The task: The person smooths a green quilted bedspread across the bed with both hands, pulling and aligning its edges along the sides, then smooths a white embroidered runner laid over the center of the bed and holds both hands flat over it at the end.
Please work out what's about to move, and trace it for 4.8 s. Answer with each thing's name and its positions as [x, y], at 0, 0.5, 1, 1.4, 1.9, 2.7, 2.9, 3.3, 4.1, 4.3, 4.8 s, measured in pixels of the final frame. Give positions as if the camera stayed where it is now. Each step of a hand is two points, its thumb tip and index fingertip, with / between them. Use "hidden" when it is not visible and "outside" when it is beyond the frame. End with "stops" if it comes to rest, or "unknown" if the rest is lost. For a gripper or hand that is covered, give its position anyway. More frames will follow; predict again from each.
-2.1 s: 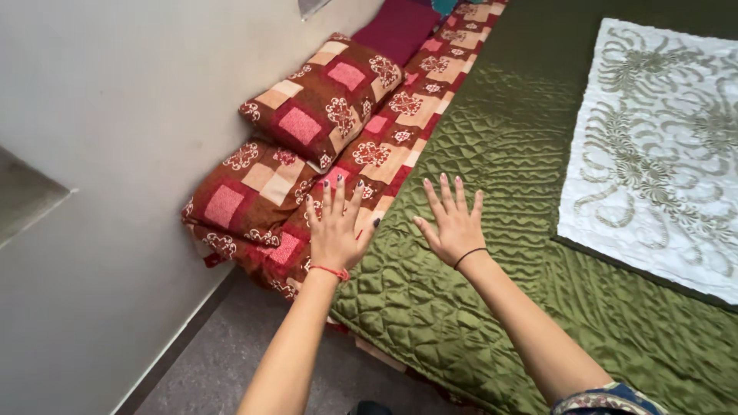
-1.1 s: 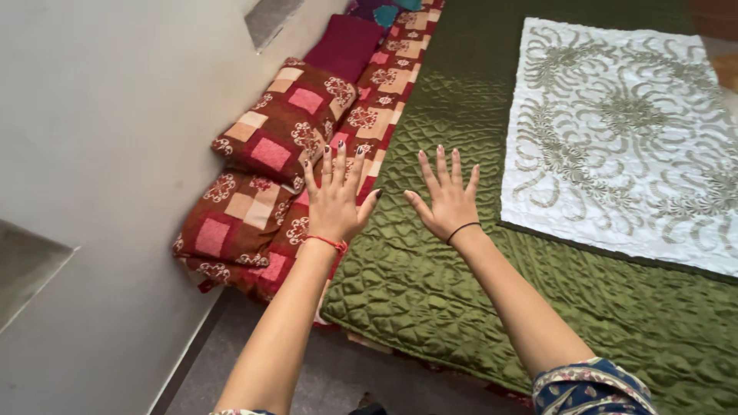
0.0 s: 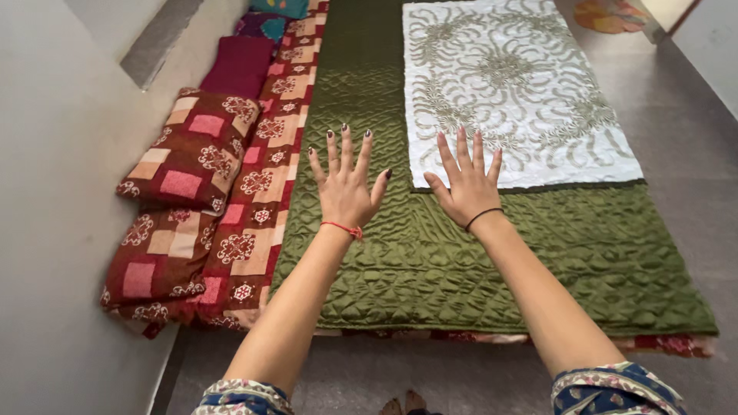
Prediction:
left hand: [384, 172]/[366, 133] [489, 180]/[469, 135] [609, 166]/[587, 123] [681, 154]/[661, 112] [723, 119]/[711, 78] outside outside outside outside outside outside
right hand: [428, 177]/[441, 136] [514, 194]/[539, 145] [642, 176]/[658, 131] [713, 165]/outside outside outside outside outside outside outside outside

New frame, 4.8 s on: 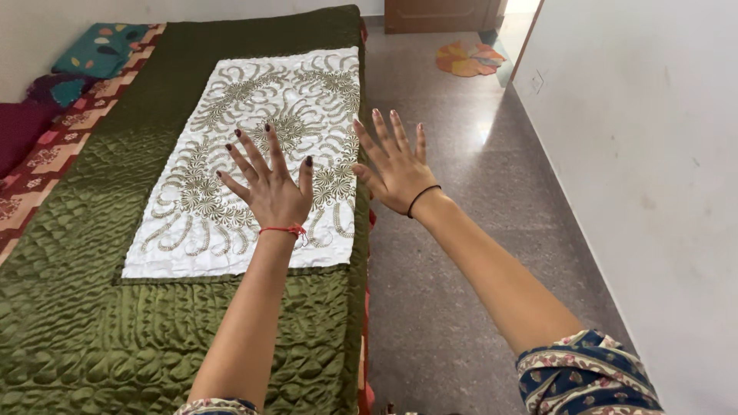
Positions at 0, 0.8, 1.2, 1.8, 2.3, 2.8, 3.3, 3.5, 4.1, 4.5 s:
left hand: [307, 161]/[267, 128] [370, 93]/[336, 63] [397, 77]/[364, 49] [406, 53]/[373, 27] [401, 38]/[369, 13] [398, 28]/[368, 3] [400, 3]/outside outside outside outside
right hand: [354, 170]/[358, 123] [415, 91]/[411, 51] [443, 71]/[438, 33] [444, 49]/[437, 14] [437, 28]/outside [430, 19]/outside outside outside outside outside

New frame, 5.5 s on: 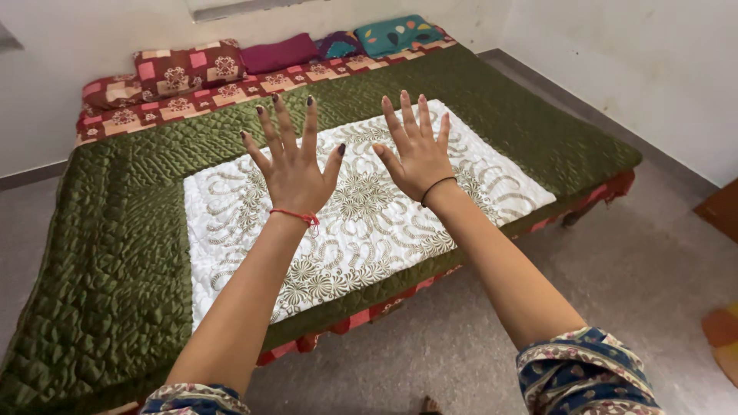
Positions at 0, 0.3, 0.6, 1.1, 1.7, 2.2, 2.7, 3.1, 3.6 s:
right hand: [375, 147]/[386, 101] [376, 125]/[384, 80] [378, 106]/[384, 62] [366, 86]/[372, 45] [346, 57]/[349, 20] [344, 59]/[346, 25] [338, 60]/[338, 26] stops

